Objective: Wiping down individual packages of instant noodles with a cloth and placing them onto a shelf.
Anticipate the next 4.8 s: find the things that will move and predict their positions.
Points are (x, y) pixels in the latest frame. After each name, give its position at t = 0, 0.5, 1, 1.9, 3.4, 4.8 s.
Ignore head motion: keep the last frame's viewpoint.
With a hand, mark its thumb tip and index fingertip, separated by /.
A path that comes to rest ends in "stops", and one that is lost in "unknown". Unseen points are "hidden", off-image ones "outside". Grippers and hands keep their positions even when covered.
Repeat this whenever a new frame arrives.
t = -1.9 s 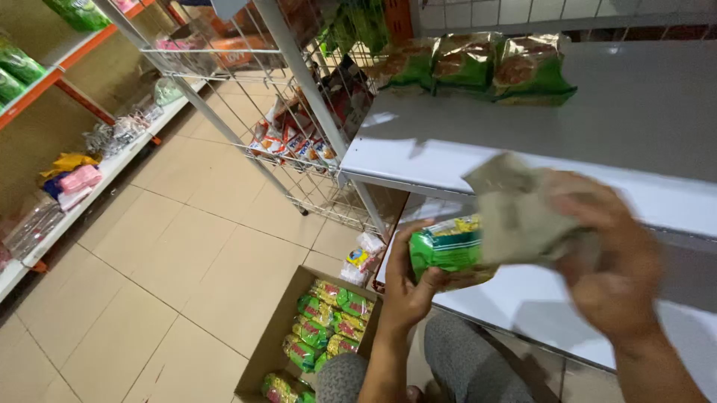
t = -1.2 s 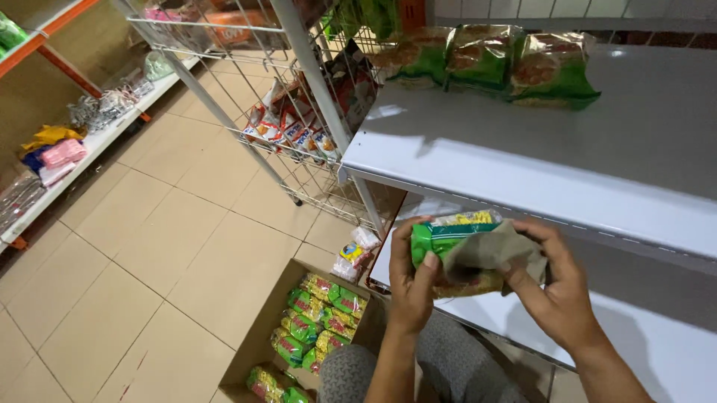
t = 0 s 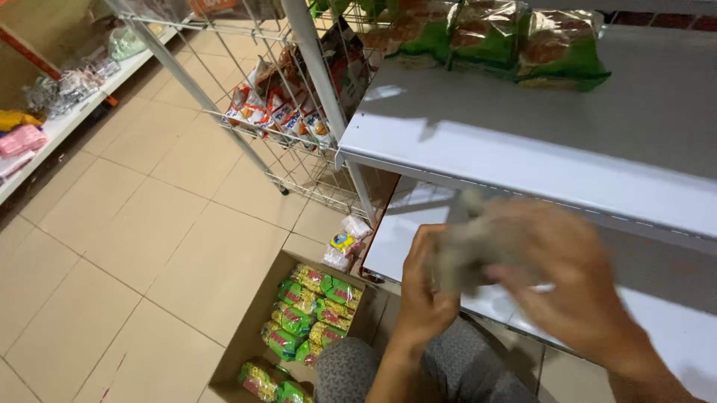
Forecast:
green and yellow noodle packet: (490, 265) (496, 299) (497, 297) (413, 239) (448, 253) (573, 344)
gray-green cloth: (476, 246) (465, 273) (500, 272) (476, 210) (538, 298) (584, 338)
left hand: (463, 272)/(467, 238) (490, 281)/(475, 253) (481, 265)/(473, 247) (391, 212)/(387, 207) (400, 216)/(401, 211) (553, 350)/(562, 321)
right hand: (490, 270)/(484, 223) (518, 279)/(499, 256) (529, 271)/(524, 253) (511, 213)/(497, 180) (567, 305)/(558, 268) (570, 363)/(604, 351)

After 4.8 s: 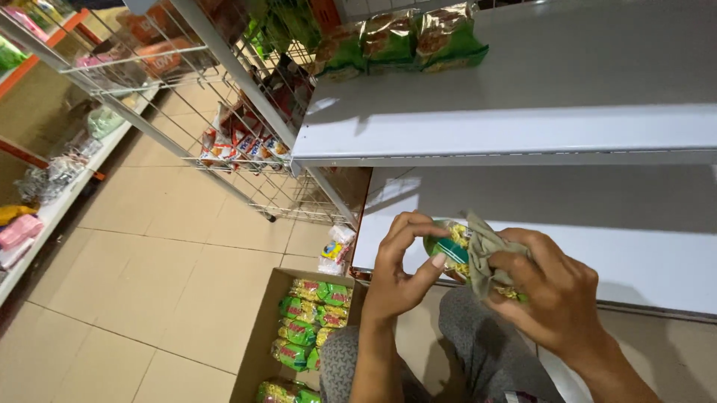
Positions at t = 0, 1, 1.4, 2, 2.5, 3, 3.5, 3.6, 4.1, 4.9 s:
green and yellow noodle packet: (457, 252) (430, 266) (429, 274) (427, 286) (395, 280) (368, 277) (359, 284) (358, 280) (369, 287) (386, 287)
gray-green cloth: (488, 255) (489, 283) (403, 238) (402, 229) (468, 259) (414, 312) (408, 288) (419, 313) (414, 297) (451, 304)
left hand: (444, 260)/(447, 238) (405, 230)/(401, 230) (396, 226)/(390, 217) (374, 219)/(373, 221) (348, 224)/(355, 223) (344, 228)/(338, 228) (339, 225)/(333, 226) (339, 230)/(327, 224) (354, 233)/(339, 226) (340, 220)/(346, 220)
right hand: (485, 279)/(501, 259) (490, 311)/(489, 289) (430, 270)/(397, 254) (434, 259)/(395, 241) (508, 290)/(489, 259) (458, 359)/(417, 347) (439, 331)/(417, 320) (459, 354)/(433, 336) (431, 339)/(411, 329) (466, 309)/(449, 296)

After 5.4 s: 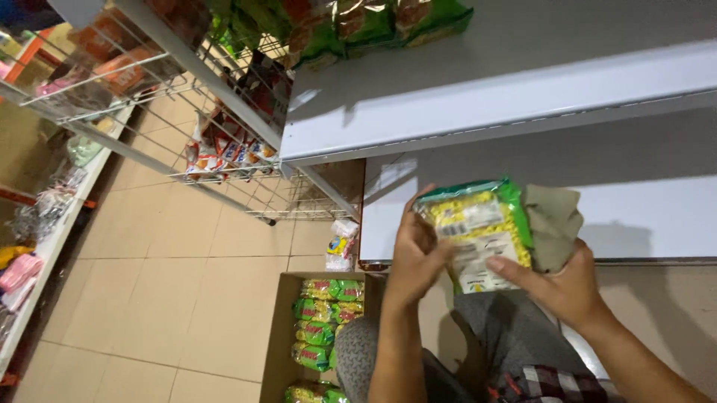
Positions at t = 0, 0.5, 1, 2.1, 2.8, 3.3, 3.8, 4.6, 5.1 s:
green and yellow noodle packet: (476, 235) (464, 227) (453, 220) (454, 215) (412, 213) (427, 262) (448, 271) (411, 211) (427, 267)
gray-green cloth: (551, 224) (561, 225) (528, 181) (516, 156) (455, 256) (403, 231) (420, 232) (411, 261) (399, 236)
left hand: (452, 248)/(435, 187) (485, 237)/(454, 194) (472, 231)/(439, 192) (463, 224)/(427, 190) (376, 205)/(395, 208) (384, 204)/(412, 196) (385, 203)/(414, 191) (378, 209)/(397, 197) (385, 206)/(417, 193)
right hand: (500, 265)/(509, 245) (540, 251)/(533, 203) (584, 184)/(563, 148) (537, 171)/(531, 150) (493, 272)/(459, 273) (450, 231)/(414, 217) (471, 211)/(432, 201) (451, 262)/(414, 257) (449, 234)/(409, 225)

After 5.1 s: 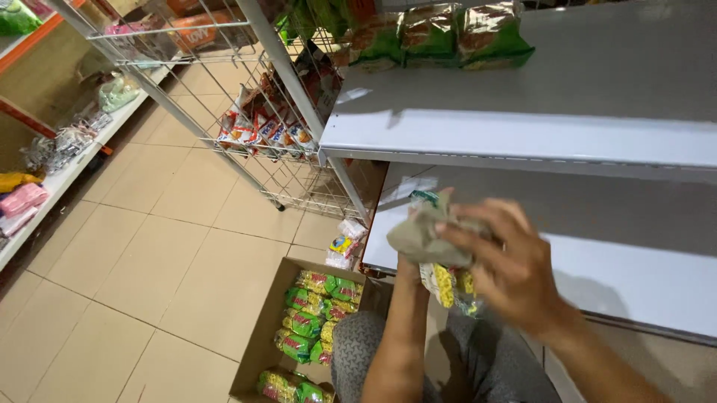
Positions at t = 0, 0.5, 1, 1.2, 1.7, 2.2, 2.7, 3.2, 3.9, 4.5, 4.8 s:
green and yellow noodle packet: (444, 274) (446, 241) (436, 227) (437, 241) (436, 232) (443, 231) (446, 217) (441, 200) (470, 228) (447, 220) (451, 224)
gray-green cloth: (431, 235) (511, 254) (468, 286) (492, 233) (478, 310) (479, 265) (483, 233) (465, 222) (497, 188) (511, 283) (467, 229)
left hand: (414, 207)/(448, 201) (409, 209)/(444, 208) (401, 210)/(431, 194) (402, 210)/(437, 200) (396, 207)/(429, 193) (421, 207)/(427, 207) (435, 205)/(436, 200) (430, 204)/(425, 195) (471, 217)/(448, 182) (400, 207)/(416, 203) (400, 214)/(423, 207)
right hand: (480, 243)/(445, 225) (561, 283)/(528, 238) (521, 297)/(490, 295) (516, 223)/(522, 195) (538, 323)/(488, 293) (527, 293)/(501, 266) (489, 273)/(462, 258) (477, 245)/(457, 240) (562, 185)/(519, 168) (533, 277)/(525, 261) (502, 235)/(491, 225)

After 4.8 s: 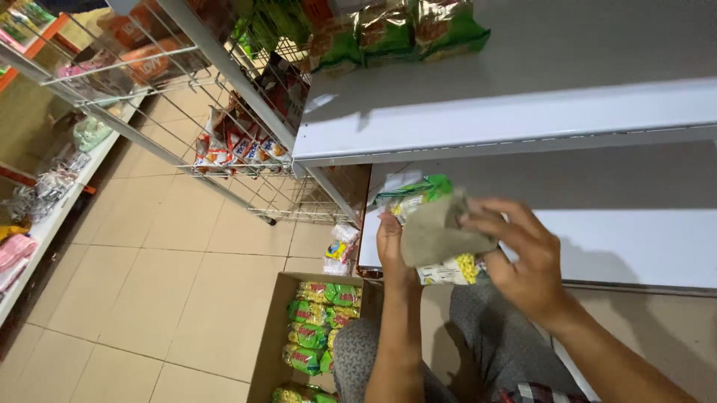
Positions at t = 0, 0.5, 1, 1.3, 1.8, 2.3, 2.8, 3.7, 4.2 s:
green and yellow noodle packet: (431, 224) (439, 236) (461, 249) (497, 262) (493, 245) (494, 259) (500, 264) (503, 211) (508, 212)
gray-green cloth: (443, 231) (489, 245) (522, 267) (565, 278) (605, 216) (525, 226) (534, 234) (564, 224) (610, 183)
left hand: (378, 220)/(402, 209) (404, 219)/(416, 199) (429, 232)/(424, 205) (472, 258)/(470, 236) (460, 229)/(464, 236) (462, 228)/(467, 239) (462, 227)/(466, 249) (555, 286)/(480, 188) (509, 257)/(487, 190)
right hand: (478, 232)/(465, 224) (498, 237)/(491, 213) (513, 281)/(521, 243) (554, 295)/(556, 251) (597, 234)/(616, 209) (547, 239)/(531, 221) (529, 232)/(537, 197) (551, 228)/(556, 215) (626, 193)/(657, 184)

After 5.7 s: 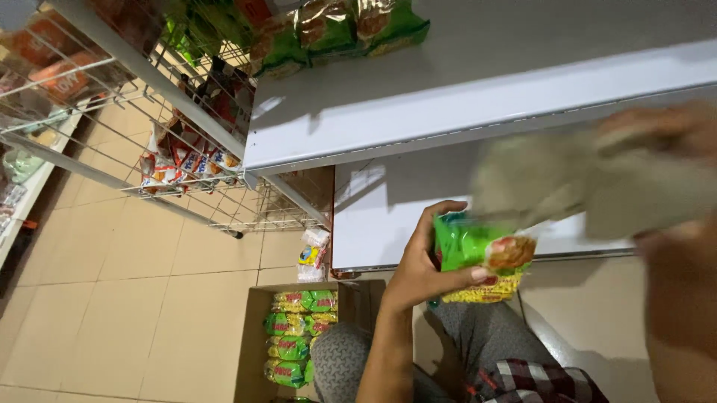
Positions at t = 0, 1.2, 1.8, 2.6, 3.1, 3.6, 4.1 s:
green and yellow noodle packet: (484, 257) (457, 236) (426, 216) (385, 219) (382, 203) (404, 216) (395, 207)
gray-green cloth: (571, 181) (521, 191) (459, 251) (437, 240) (388, 227) (438, 216) (433, 275)
left hand: (480, 278)/(463, 205) (458, 243)/(435, 205) (405, 215)/(403, 206) (358, 210)/(357, 190) (357, 212)/(360, 193) (374, 209)/(379, 184) (356, 212)/(365, 195)
right hand: (615, 233)/(651, 127) (521, 189)/(514, 175) (484, 288)/(455, 272) (461, 268)/(436, 259) (405, 261)/(386, 241) (429, 245)/(418, 225) (469, 306)/(438, 284)

